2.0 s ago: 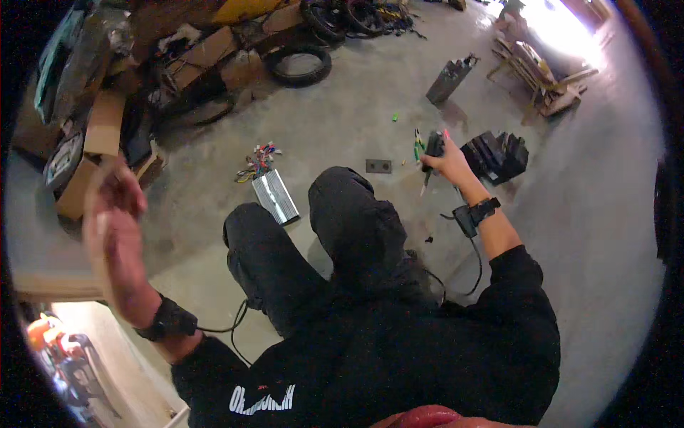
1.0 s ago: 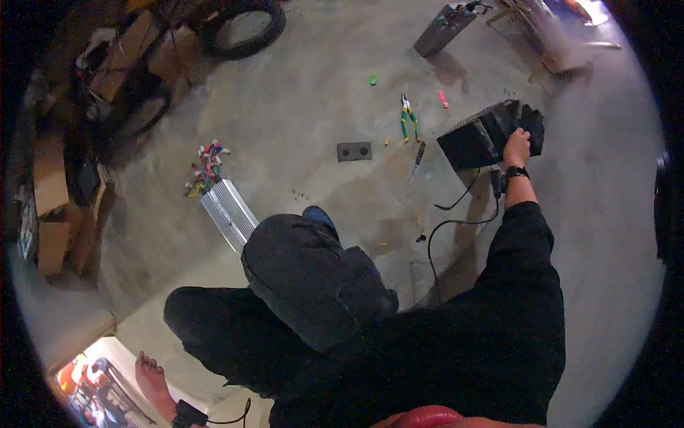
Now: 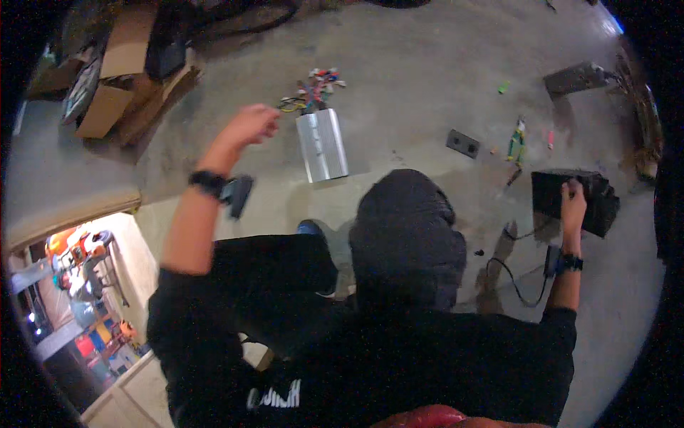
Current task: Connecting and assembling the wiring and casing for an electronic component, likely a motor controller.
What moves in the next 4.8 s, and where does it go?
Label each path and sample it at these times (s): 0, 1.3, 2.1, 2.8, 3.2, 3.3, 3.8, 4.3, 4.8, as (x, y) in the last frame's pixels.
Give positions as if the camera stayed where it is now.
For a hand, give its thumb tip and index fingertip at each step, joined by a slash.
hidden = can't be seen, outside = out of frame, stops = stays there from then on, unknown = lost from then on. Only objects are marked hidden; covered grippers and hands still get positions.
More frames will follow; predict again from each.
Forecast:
finned metal motor controller with colored wires: (322, 143) (310, 133) (329, 152) (339, 158) stops
green-handled screwdriver: (572, 187) (516, 263) (345, 173) (278, 146) (282, 147) (280, 149) (284, 149) stops
left hand: (277, 111)/(278, 118) (332, 131)/(280, 140) (318, 175)/(307, 168) (311, 164)/(308, 147) (311, 158)/(315, 149) stops
right hand: (565, 184)/(570, 182) (512, 260)/(517, 254) (311, 179)/(336, 157) (276, 153)/(273, 139) (284, 153)/(280, 140) (282, 157)/(277, 145) (285, 156)/(280, 143) (284, 152)/(281, 140) (285, 152)/(284, 138)

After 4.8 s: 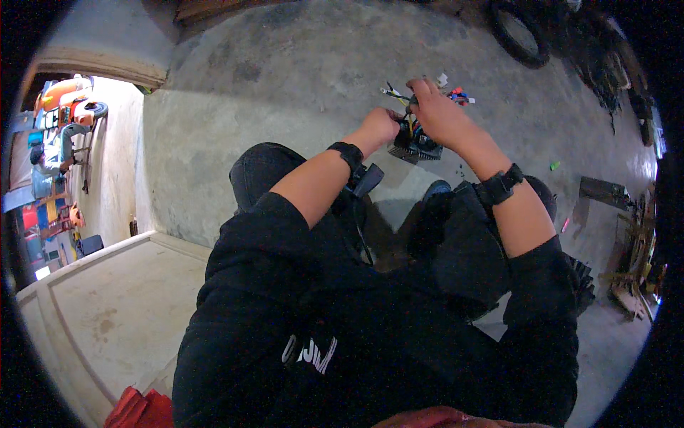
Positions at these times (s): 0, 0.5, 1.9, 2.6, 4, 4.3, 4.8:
green-handled screwdriver: (413, 103) hidden (400, 93) (402, 98) stops
left hand: (394, 125)/(400, 121) (397, 128)/(401, 120) (408, 111)/(402, 95) (410, 110)/(406, 97) (407, 114)/(408, 100) (407, 117)/(413, 101) (414, 111)/(405, 95)
right hand: (408, 106)/(414, 94) (398, 107)/(425, 113) (415, 104)/(415, 91) (410, 112)/(414, 108) (419, 112)/(420, 111) (420, 113)/(419, 109) (419, 107)/(419, 104)

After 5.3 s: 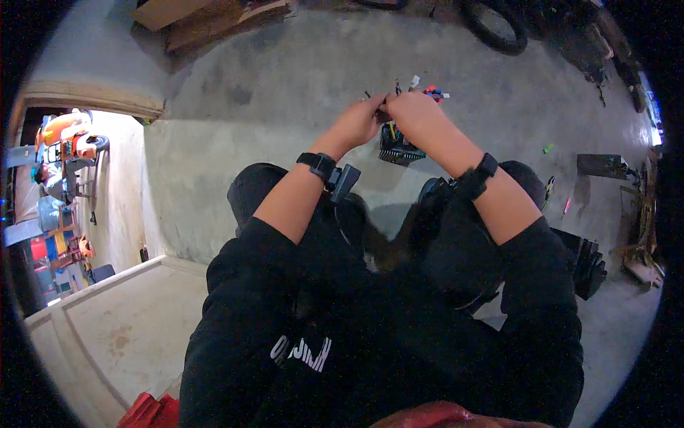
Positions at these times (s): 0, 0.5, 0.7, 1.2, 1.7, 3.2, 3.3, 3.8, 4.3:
finned metal motor controller with colored wires: (401, 146) (403, 146) (401, 146) (400, 145) (397, 143) (414, 103) (411, 98) (412, 103) (411, 145)
green-handled screwdriver: (384, 108) (382, 108) (382, 107) (380, 104) (378, 104) hidden hidden hidden (509, 77)
left hand: (385, 118)/(387, 100) (391, 116)/(386, 103) (387, 115)/(387, 102) (388, 116)/(377, 101) (382, 113)/(380, 105) (371, 120)/(373, 106) (371, 112)/(371, 100) (367, 113)/(375, 102) (395, 115)/(380, 85)
right hand: (396, 114)/(395, 110) (398, 114)/(395, 103) (394, 117)/(394, 106) (395, 113)/(394, 109) (393, 117)/(393, 115) (387, 126)/(385, 122) (381, 121)/(379, 117) (382, 123)/(380, 121) (536, 98)/(533, 76)

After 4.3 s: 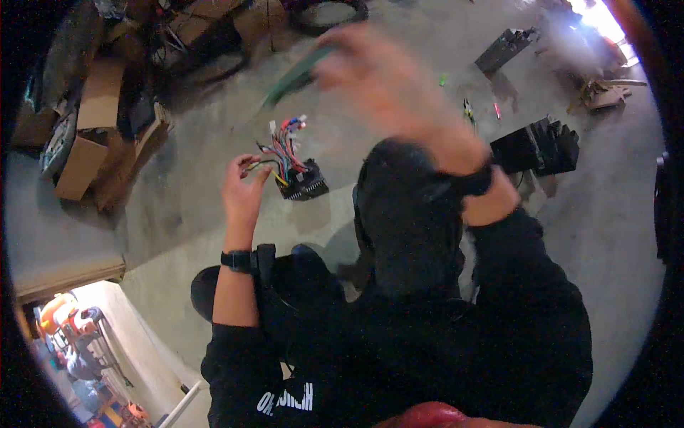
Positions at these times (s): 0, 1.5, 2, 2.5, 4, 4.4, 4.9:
green-handled screwdriver: (297, 77) (378, 173) (376, 174) (402, 151) (413, 180) (340, 119) (296, 184)
small screw: hidden (372, 170) (373, 169) hidden hidden hidden (277, 212)
left hand: (271, 167)/(246, 152) (298, 209)/(271, 192) (302, 210)/(273, 194) (265, 201)/(252, 204) (333, 167)/(335, 165) (289, 173)/(303, 174) (280, 210)/(285, 207)
right hand: (329, 71)/(322, 52) (375, 171)/(380, 167) (373, 174)/(378, 170) (395, 154)/(400, 154) (383, 163)/(376, 135) (317, 128)/(327, 81) (288, 184)/(293, 160)

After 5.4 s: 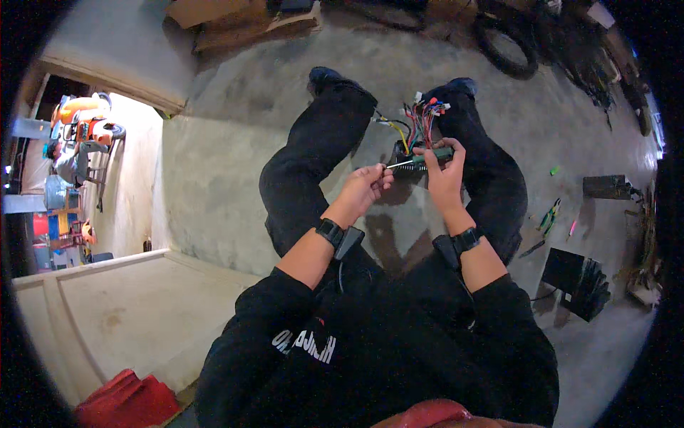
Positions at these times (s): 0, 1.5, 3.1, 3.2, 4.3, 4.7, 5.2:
green-handled screwdriver: (430, 157) (421, 162) (426, 158) (427, 158) (430, 140) (413, 143) (409, 144)
left hand: (379, 165)/(385, 168) (380, 172)/(386, 175) (377, 165)/(384, 171) (377, 165)/(384, 171) (372, 151)/(384, 154) (374, 147)/(387, 148) (375, 146)/(389, 147)
right hand: (427, 151)/(442, 138) (414, 161)/(428, 148) (419, 159)/(438, 140) (418, 160)/(436, 140) (418, 143)/(434, 123) (405, 146)/(411, 128) (406, 147)/(409, 127)

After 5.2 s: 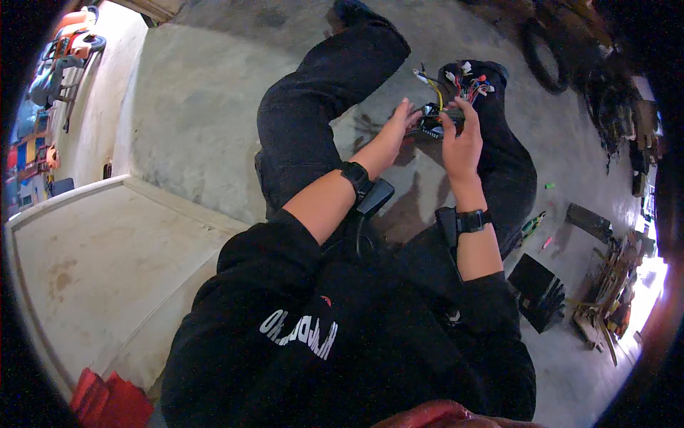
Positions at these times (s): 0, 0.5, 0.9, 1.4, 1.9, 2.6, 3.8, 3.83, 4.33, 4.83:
finned metal motor controller with colored wires: (431, 122) (434, 122) (432, 124) (462, 99) (469, 113) (460, 109) (465, 119) (463, 117) stops
green-handled screwdriver: (451, 116) (451, 115) (425, 114) (429, 102) (434, 100) (434, 99) (431, 109) (431, 108) (437, 111) (429, 102)
left hand: (405, 101)/(413, 106) (408, 103)/(422, 111) (427, 116)/(423, 100) (417, 103)/(417, 90) (424, 109)/(418, 90) (422, 101)/(424, 95) (425, 110)/(422, 99) (424, 111)/(421, 100) (425, 110)/(424, 99) (432, 117)/(431, 103)
right hand: (445, 116)/(458, 97) (447, 116)/(459, 98) (436, 100)/(454, 101) (441, 111)/(433, 89) (430, 105)/(438, 96) (440, 108)/(438, 91) (436, 117)/(437, 101) (437, 117)/(438, 102) (443, 113)/(440, 93) (431, 113)/(436, 97)

